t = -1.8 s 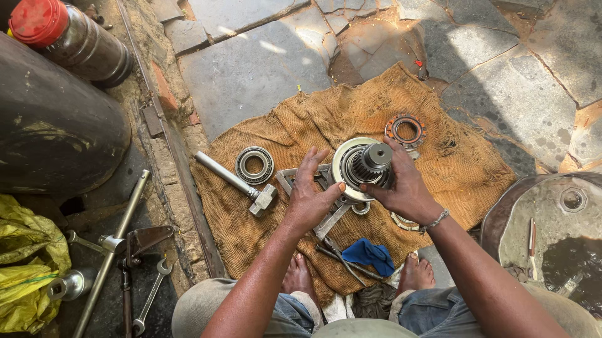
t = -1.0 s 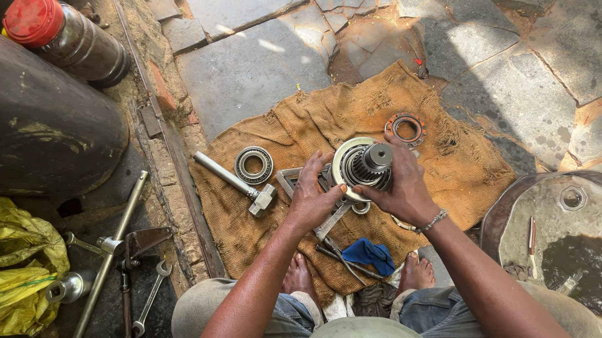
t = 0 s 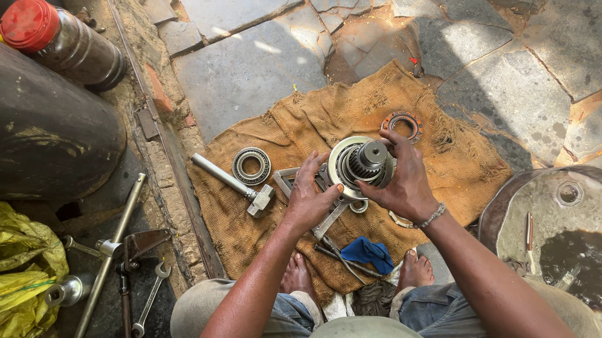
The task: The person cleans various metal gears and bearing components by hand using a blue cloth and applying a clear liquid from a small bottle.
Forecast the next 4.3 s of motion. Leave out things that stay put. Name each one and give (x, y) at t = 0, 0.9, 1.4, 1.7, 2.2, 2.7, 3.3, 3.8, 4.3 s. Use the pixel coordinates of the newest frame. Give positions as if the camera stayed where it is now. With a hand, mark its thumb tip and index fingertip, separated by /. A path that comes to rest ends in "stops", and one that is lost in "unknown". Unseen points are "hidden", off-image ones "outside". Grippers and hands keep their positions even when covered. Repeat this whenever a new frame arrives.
thin notched metal ring: (407, 211) (407, 211) (407, 211) (407, 211) (411, 199) (391, 234) (381, 245) (344, 260) (317, 279)
blue cloth: (368, 254) (368, 254) (368, 254) (368, 254) (368, 254) (368, 254) (360, 256) (411, 212) (304, 273)
left hand: (341, 189)/(326, 153) (341, 189)/(324, 154) (342, 190)/(327, 154) (336, 187)/(313, 148) (329, 197)/(308, 158) (364, 247)/(346, 219) (357, 266)/(357, 281) (281, 200)/(318, 220) (291, 199)/(339, 193)
right hand: (360, 188)/(384, 132) (358, 191)/(376, 132) (357, 194)/(380, 137) (432, 145)/(430, 147) (390, 223)/(393, 209) (391, 208)/(382, 217) (363, 263)/(362, 261) (431, 235)/(419, 212) (319, 295)/(315, 285)

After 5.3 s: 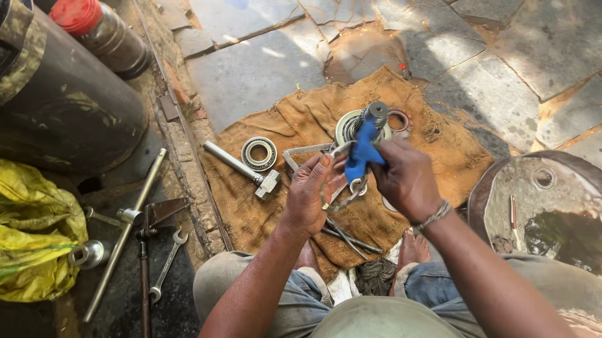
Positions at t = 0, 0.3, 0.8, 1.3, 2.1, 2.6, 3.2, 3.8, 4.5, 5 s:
thin notched metal ring: (342, 176) (339, 171) (333, 171) (332, 166) (333, 170) (329, 170) (333, 176) stops
blue cloth: (362, 152) (359, 197) (321, 213) (357, 177) (380, 184) (338, 199) (339, 217) (332, 237) (372, 187) (340, 221)
left hand: (323, 158)/(334, 161) (308, 153)/(322, 150) (299, 149)/(327, 146) (299, 145)/(327, 138) (304, 148)/(325, 146) (307, 154)/(322, 151) (307, 155)/(323, 152) (305, 153)/(328, 149) (307, 155)/(326, 151) (310, 154)/(327, 154)
right hand: (369, 162)/(367, 151) (364, 202)/(362, 206) (330, 236)/(327, 222) (358, 192)/(355, 186) (391, 186)/(384, 174) (338, 206)/(339, 214) (346, 233)/(339, 217) (348, 236)/(339, 231) (372, 203)/(369, 191) (343, 231)/(347, 231)

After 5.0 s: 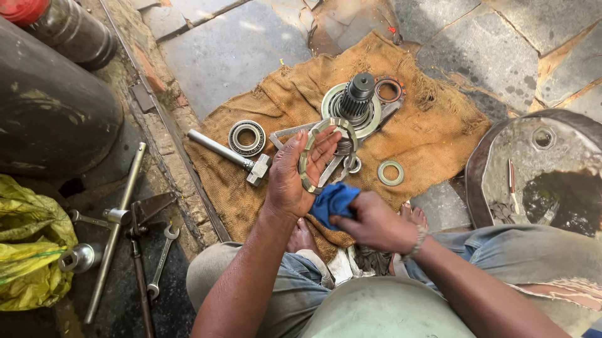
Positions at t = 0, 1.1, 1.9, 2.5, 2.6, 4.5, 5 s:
thin notched metal ring: (327, 156) (352, 188) (308, 164) (299, 151) (272, 150) stops
blue cloth: (334, 204) (369, 206) (343, 182) (344, 185) (328, 204) hidden hidden
left hand: (299, 136)/(317, 134) (335, 156)/(350, 162) (287, 165)/(285, 164) (287, 154)/(272, 155) (275, 155)/(255, 152) outside outside
right hand: (338, 214)/(341, 213) (379, 196)/(367, 188) (342, 177)/(338, 175) (337, 180)/(334, 182) (319, 194)/(319, 202) unknown

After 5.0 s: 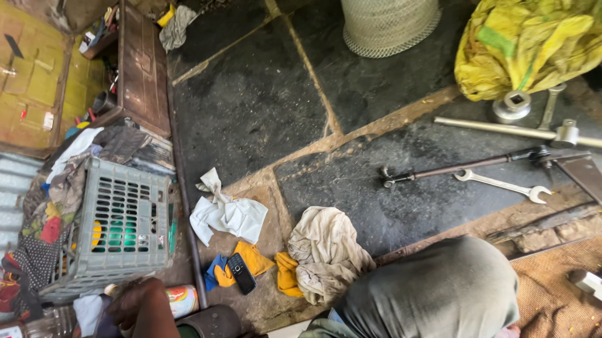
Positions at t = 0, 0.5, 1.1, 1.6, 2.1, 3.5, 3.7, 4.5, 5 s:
small clear bottle with white cap: hidden (126, 205) outside outside outside outside outside outside outside
beige rag: (326, 252) (326, 252) (326, 252) (326, 252) (326, 252) (390, 227) outside outside outside
left hand: (108, 309)/(116, 318) (153, 205)/(127, 199) outside outside outside (371, 219)/(370, 199) outside/(597, 321) outside outside

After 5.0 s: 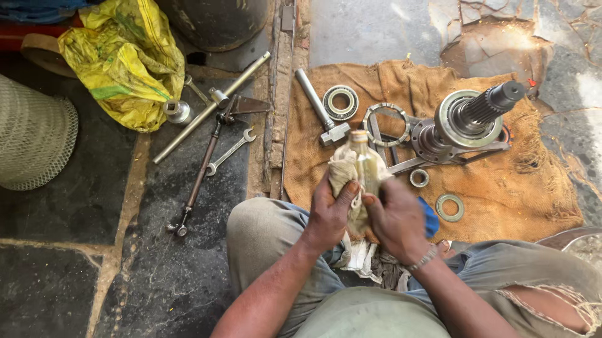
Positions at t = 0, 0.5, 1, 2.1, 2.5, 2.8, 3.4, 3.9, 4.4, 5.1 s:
small clear bottle with white cap: (362, 169) (389, 171) (370, 180) (372, 198) (377, 184) (385, 181) (386, 185) (415, 179) (452, 173) (531, 160)
beige rag: (346, 188) (364, 185) (346, 178) (353, 201) (361, 210) (378, 211) (381, 226) (388, 214) (278, 220) (256, 284)
left hand: (356, 185)/(361, 174) (371, 194)/(371, 178) (356, 179)/(363, 183) (351, 180)/(353, 170) (369, 205)/(373, 196) (387, 221)/(386, 199) (386, 229)/(390, 208) (388, 209)/(387, 194) (229, 222)/(200, 208) (361, 187)/(338, 116)
right hand: (366, 192)/(379, 188) (388, 185)/(384, 160) (353, 206)/(377, 166) (370, 200)/(368, 205) (393, 183)/(363, 183) (409, 177)/(388, 177) (399, 203)/(393, 179) (403, 192)/(407, 170) (437, 180)/(451, 159) (515, 175)/(532, 151)

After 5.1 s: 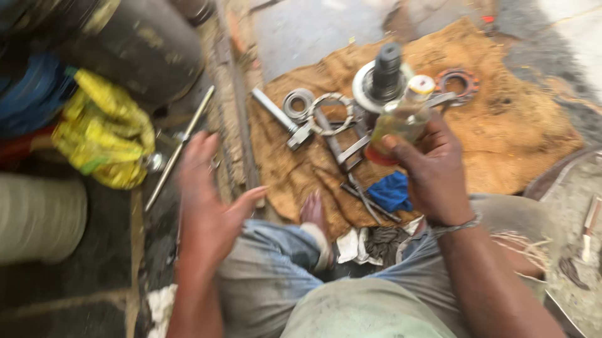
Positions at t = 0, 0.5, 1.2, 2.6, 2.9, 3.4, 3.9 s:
smooth steel bearing outer race: (383, 87) (383, 87) (400, 83) (354, 102) (352, 109) (343, 109) (345, 110)
small clear bottle with white cap: (400, 122) (509, 86) (476, 120) (438, 114) (400, 106) (388, 100) (389, 101)
left hand: (263, 193)/(212, 140) (399, 133)/(364, 70) (411, 116)/(382, 48) (315, 88)/(364, 76) (329, 103)/(354, 79) (316, 98)/(357, 87) (318, 96)/(360, 89)
right hand: (390, 141)/(400, 113) (494, 103)/(510, 79) (466, 133)/(475, 115) (431, 131)/(445, 99) (409, 117)/(409, 87) (405, 108)/(394, 82) (405, 110)/(395, 81)

